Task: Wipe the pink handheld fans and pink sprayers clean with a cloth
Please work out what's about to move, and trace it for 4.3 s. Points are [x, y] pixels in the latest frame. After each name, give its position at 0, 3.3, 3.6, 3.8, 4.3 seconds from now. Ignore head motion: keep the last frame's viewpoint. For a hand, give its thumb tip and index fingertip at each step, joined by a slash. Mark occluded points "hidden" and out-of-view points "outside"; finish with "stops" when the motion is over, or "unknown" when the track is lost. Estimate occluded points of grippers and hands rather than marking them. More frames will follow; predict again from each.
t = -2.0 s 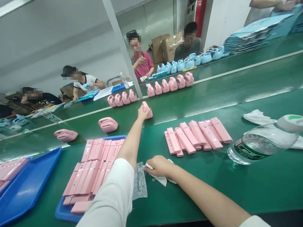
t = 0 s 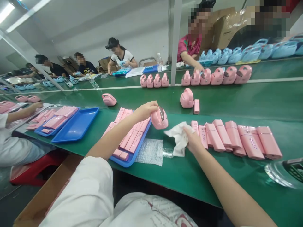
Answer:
white cloth: [179, 137] hidden hidden [160, 157] [165, 150]
pink handheld fan with handle: [159, 117] [164, 154] [163, 154] [158, 146] [161, 149]
left hand: [155, 112]/[158, 113] [158, 174]/[152, 150] [158, 174]/[152, 150] [155, 172]/[150, 148] [156, 171]/[150, 148]

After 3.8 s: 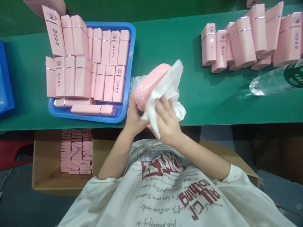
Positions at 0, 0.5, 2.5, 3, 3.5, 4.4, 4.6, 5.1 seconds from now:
white cloth: [166, 96] [175, 81] [176, 88] [172, 94] [212, 97] [190, 53] [186, 39] [195, 56]
pink handheld fan with handle: [151, 86] [153, 88] [152, 96] [149, 96] [166, 65] outside outside outside
pink stick sprayer: [208, 44] [208, 44] [208, 44] [208, 44] [208, 44] outside outside outside
left hand: [158, 118]/[142, 90] [159, 117]/[141, 89] [155, 119]/[145, 93] [155, 112]/[147, 91] [168, 87]/[149, 69] outside outside outside
right hand: [154, 119]/[152, 98] [154, 121]/[154, 93] [168, 104]/[166, 80] [172, 114]/[167, 102] [202, 68]/[214, 62] [176, 18]/[181, 18] [172, 4]/[176, 9] [208, 27]/[204, 32]

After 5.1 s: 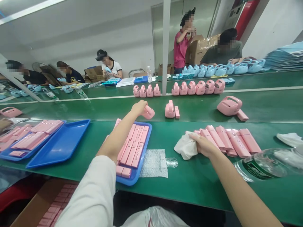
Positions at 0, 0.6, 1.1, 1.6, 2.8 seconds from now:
white cloth: [186, 146] [184, 148] [184, 150] [184, 154] [185, 148]
pink handheld fan with handle: [148, 112] [160, 149] [158, 146] [164, 151] [174, 171]
left hand: [150, 106]/[149, 105] [160, 159]/[168, 155] [170, 170]/[152, 150] [166, 166]/[157, 151] [167, 175]/[160, 155]
right hand: [188, 135]/[187, 136] [188, 139]/[189, 138] [184, 141]/[187, 139] [184, 144]/[185, 141] [188, 141]/[189, 140]

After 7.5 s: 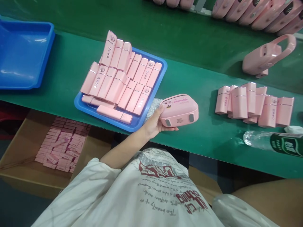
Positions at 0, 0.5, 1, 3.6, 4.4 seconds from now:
white cloth: hidden hidden [242, 129] [195, 128] [184, 118]
pink handheld fan with handle: [179, 111] [182, 110] [190, 115] [180, 113] [187, 101]
left hand: [163, 102]/[175, 107] [175, 121]/[171, 103] [181, 135]/[177, 106] [155, 103]/[168, 101] [167, 114]/[179, 114]

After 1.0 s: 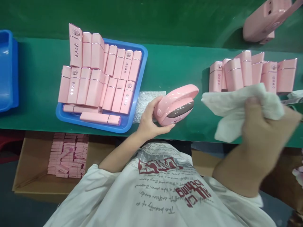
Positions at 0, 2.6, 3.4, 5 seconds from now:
white cloth: [237, 108] [184, 118] [172, 109] [207, 86]
pink handheld fan with handle: [176, 105] [163, 106] [170, 91] [171, 1]
pink stick sprayer: [216, 76] [216, 76] [216, 76] [200, 60]
left hand: [173, 127]/[163, 98] [137, 100]/[154, 94] [152, 109]/[169, 105] [172, 17]/[162, 11]
right hand: [245, 100]/[250, 119] [165, 139]/[169, 111] [153, 121]/[154, 107] [208, 66]/[208, 68]

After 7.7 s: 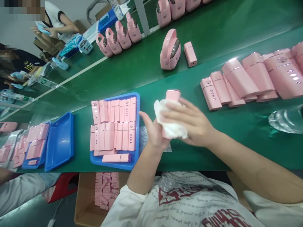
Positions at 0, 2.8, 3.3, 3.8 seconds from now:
white cloth: [169, 120] [183, 113] [183, 132] [183, 152]
pink stick sprayer: [172, 110] [163, 115] [210, 95] [213, 100]
left hand: [139, 112]/[178, 106] [150, 106]/[170, 105] [227, 100]/[206, 82] [202, 95]/[190, 80]
right hand: [173, 131]/[160, 118] [182, 99]/[179, 111] unknown

